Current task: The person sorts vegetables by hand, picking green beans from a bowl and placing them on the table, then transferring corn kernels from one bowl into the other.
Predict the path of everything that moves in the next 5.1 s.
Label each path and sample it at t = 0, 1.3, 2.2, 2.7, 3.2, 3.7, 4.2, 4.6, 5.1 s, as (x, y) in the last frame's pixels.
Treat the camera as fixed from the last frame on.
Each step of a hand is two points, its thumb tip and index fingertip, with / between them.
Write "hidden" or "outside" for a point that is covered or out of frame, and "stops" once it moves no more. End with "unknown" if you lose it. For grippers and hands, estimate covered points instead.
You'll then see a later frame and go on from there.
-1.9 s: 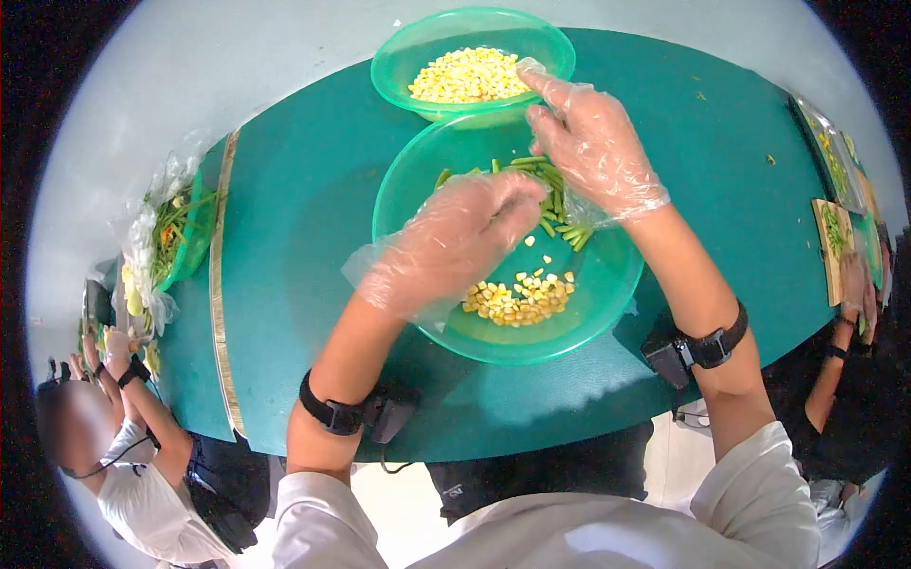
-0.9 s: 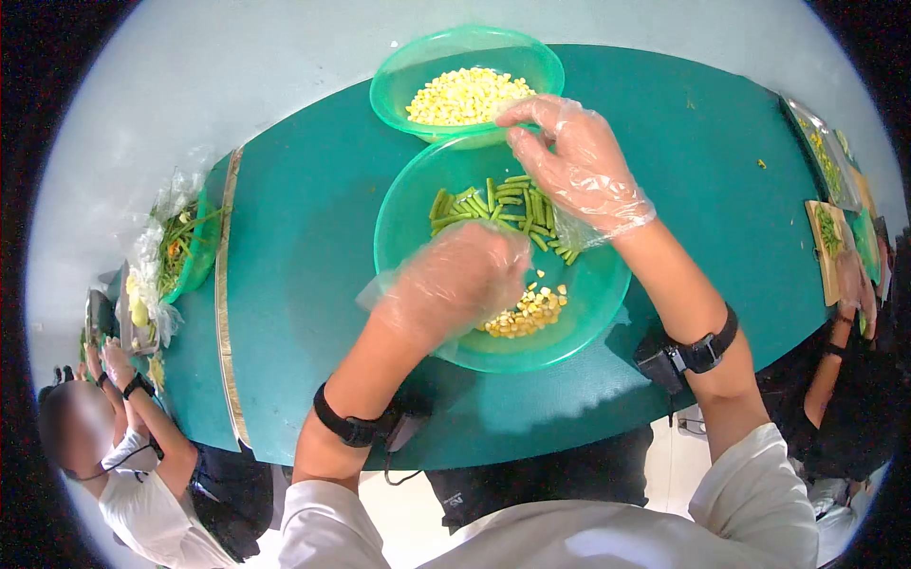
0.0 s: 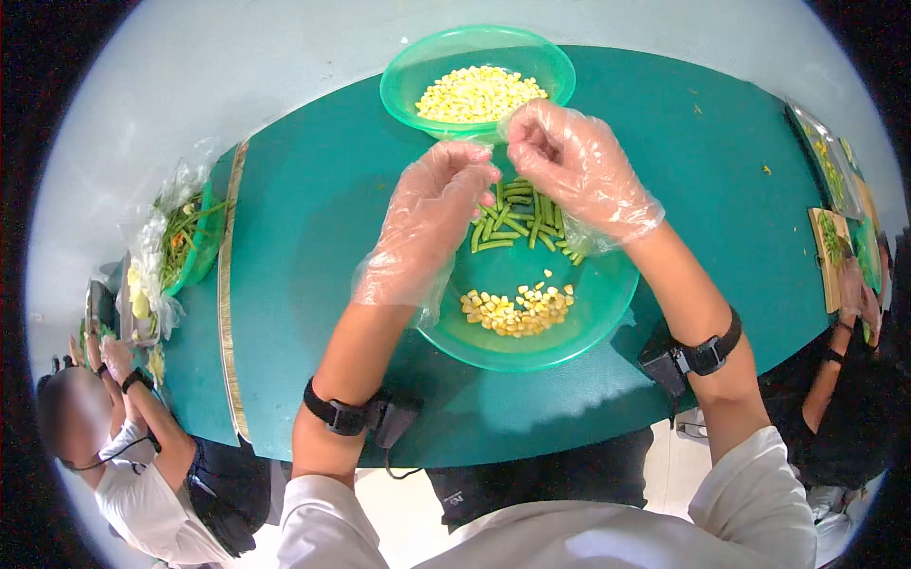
left hand: (488, 168)/(491, 165) (528, 297)/(532, 283) (534, 293)/(521, 289) (523, 290)/(520, 280) (512, 200)/(493, 163) (507, 243)/(509, 233) (466, 193)/(470, 183) (483, 230)/(494, 224) (489, 221)/(472, 229)
right hand: (514, 153)/(521, 146) (522, 139)/(511, 129) (523, 212)/(516, 210) (528, 179)/(509, 177) (546, 132)/(530, 133) (524, 171)/(508, 168) (541, 147)/(522, 143) (536, 151)/(519, 152) (529, 206)/(518, 202)

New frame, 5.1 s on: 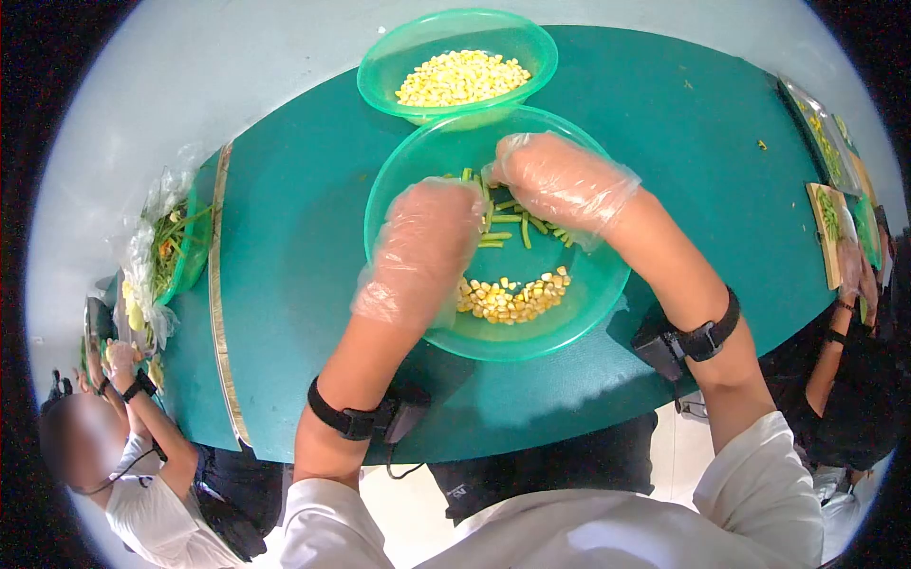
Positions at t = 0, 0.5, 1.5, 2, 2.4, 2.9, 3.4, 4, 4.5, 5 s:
left hand: (474, 205)/(458, 215) (478, 218)/(463, 226) (491, 232)/(480, 228) (486, 206)/(467, 205) (485, 211)/(470, 210) (491, 200)/(478, 202) (437, 129)/(415, 102) (449, 138)/(451, 123) (464, 160)/(465, 154) (462, 181)/(472, 164)
right hand: (516, 188)/(505, 185) (518, 194)/(515, 194) (522, 210)/(513, 201) (521, 205)/(511, 198) (523, 203)/(517, 199) (522, 203)/(520, 199) (519, 207)/(516, 203) (509, 195)/(502, 189) (511, 116)/(478, 73) (512, 123)/(484, 98)

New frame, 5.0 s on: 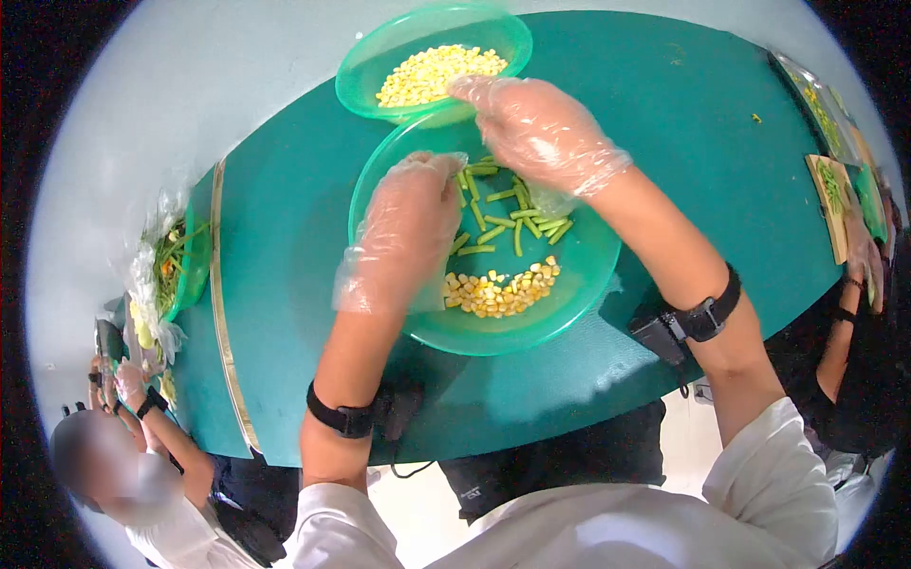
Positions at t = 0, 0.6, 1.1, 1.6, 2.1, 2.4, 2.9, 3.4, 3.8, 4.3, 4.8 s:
left hand: (446, 178)/(455, 160) (461, 162)/(457, 155) (475, 166)/(461, 167) (480, 171)/(469, 168) (473, 180)/(469, 170) (474, 182)/(469, 178) (425, 89)/(412, 87) (413, 115)/(409, 108) (485, 228)/(468, 226) (500, 213)/(487, 206) (445, 268)/(446, 236)
right hand: (491, 115)/(461, 93) (483, 115)/(466, 103) (484, 112)/(467, 100) (493, 117)/(470, 102) (501, 89)/(479, 74) (493, 85)/(481, 76) (496, 84)/(488, 73) (500, 88)/(492, 79) (481, 107)/(478, 99) (492, 109)/(477, 88) (489, 146)/(450, 100)

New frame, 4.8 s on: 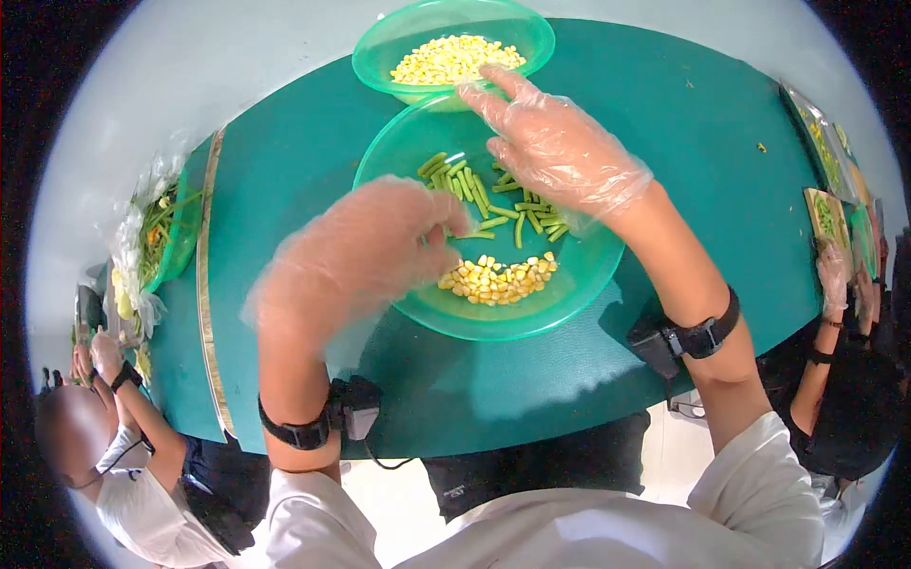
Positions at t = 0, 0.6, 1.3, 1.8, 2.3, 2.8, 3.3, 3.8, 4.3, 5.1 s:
left hand: (448, 258)/(451, 226) (467, 343)/(478, 265) (462, 273)/(467, 248) (466, 267)/(464, 260) (481, 244)/(477, 231) (458, 132)/(451, 130) (469, 133)/(463, 135) (500, 179)/(492, 171) (517, 214)/(502, 207) (499, 206)/(488, 207)
right hand: (503, 140)/(469, 89) (501, 145)/(476, 105) (501, 153)/(480, 123) unknown

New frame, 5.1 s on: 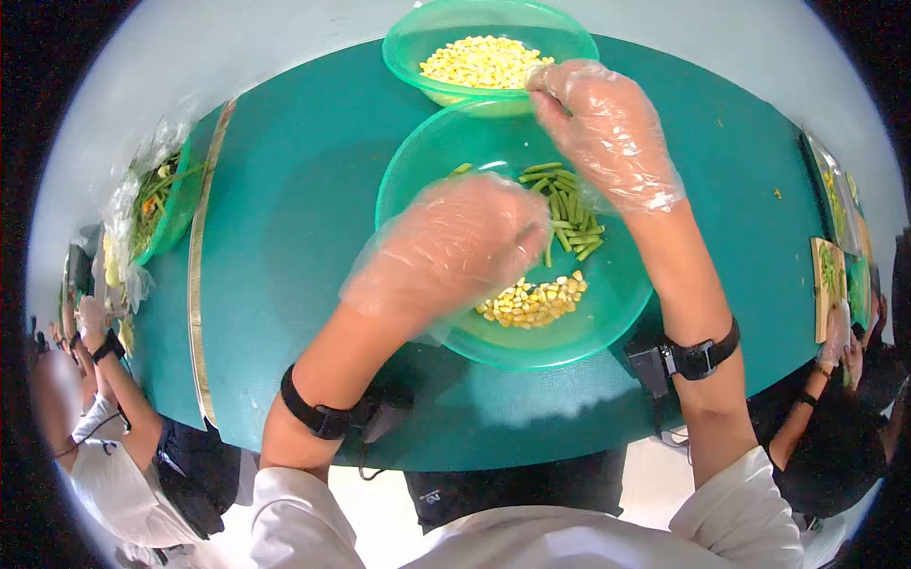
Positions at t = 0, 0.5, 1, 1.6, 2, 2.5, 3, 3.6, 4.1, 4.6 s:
left hand: (527, 228)/(514, 227) (482, 177)/(474, 176) (494, 186)/(475, 186) (497, 188)/(475, 189) (496, 191)/(476, 193) (502, 195)/(484, 192) (505, 202)/(492, 189) (512, 208)/(493, 206) (522, 300)/(534, 278) (548, 314)/(560, 301)
right hand: (542, 98)/(539, 86) (541, 168)/(522, 172) (537, 221)/(526, 214) (540, 212)/(538, 203) (537, 207)/(536, 201) (539, 85)/(537, 72) (546, 95)/(532, 82) (557, 94)/(529, 81) (518, 143)/(518, 130) (521, 148)/(521, 141)

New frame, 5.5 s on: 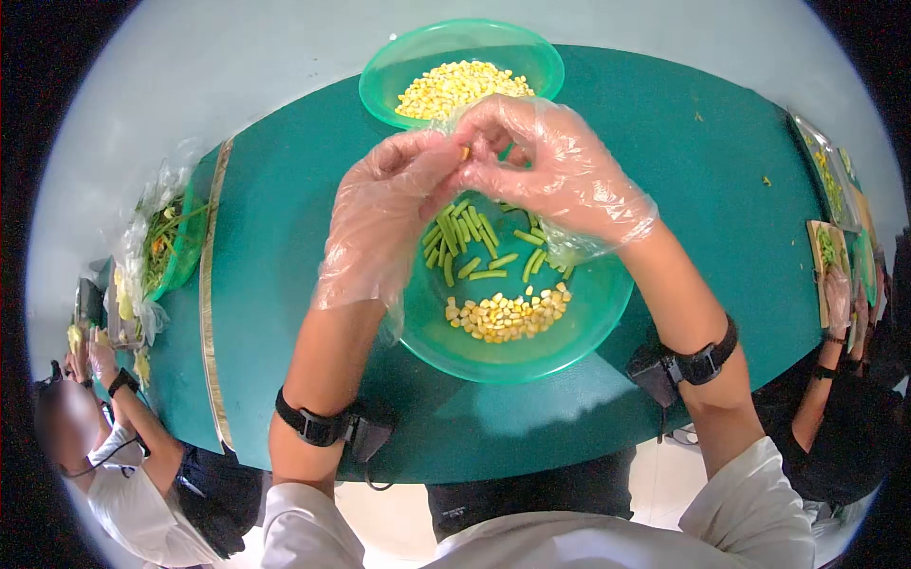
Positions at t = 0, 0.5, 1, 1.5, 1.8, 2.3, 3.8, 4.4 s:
left hand: (449, 140)/(449, 144) (473, 164)/(470, 160) (474, 169)/(471, 166) (456, 157)/(453, 157) (435, 139)/(442, 142) (453, 143)/(458, 141) (458, 246)/(494, 221) (487, 189)/(482, 184)
right hand: (472, 169)/(466, 151) (512, 114)/(518, 102) (497, 105)/(494, 96) (503, 103)/(495, 93) (463, 154)/(454, 137) (496, 116)/(496, 104) (505, 113)/(498, 102) (498, 130)/(487, 120)

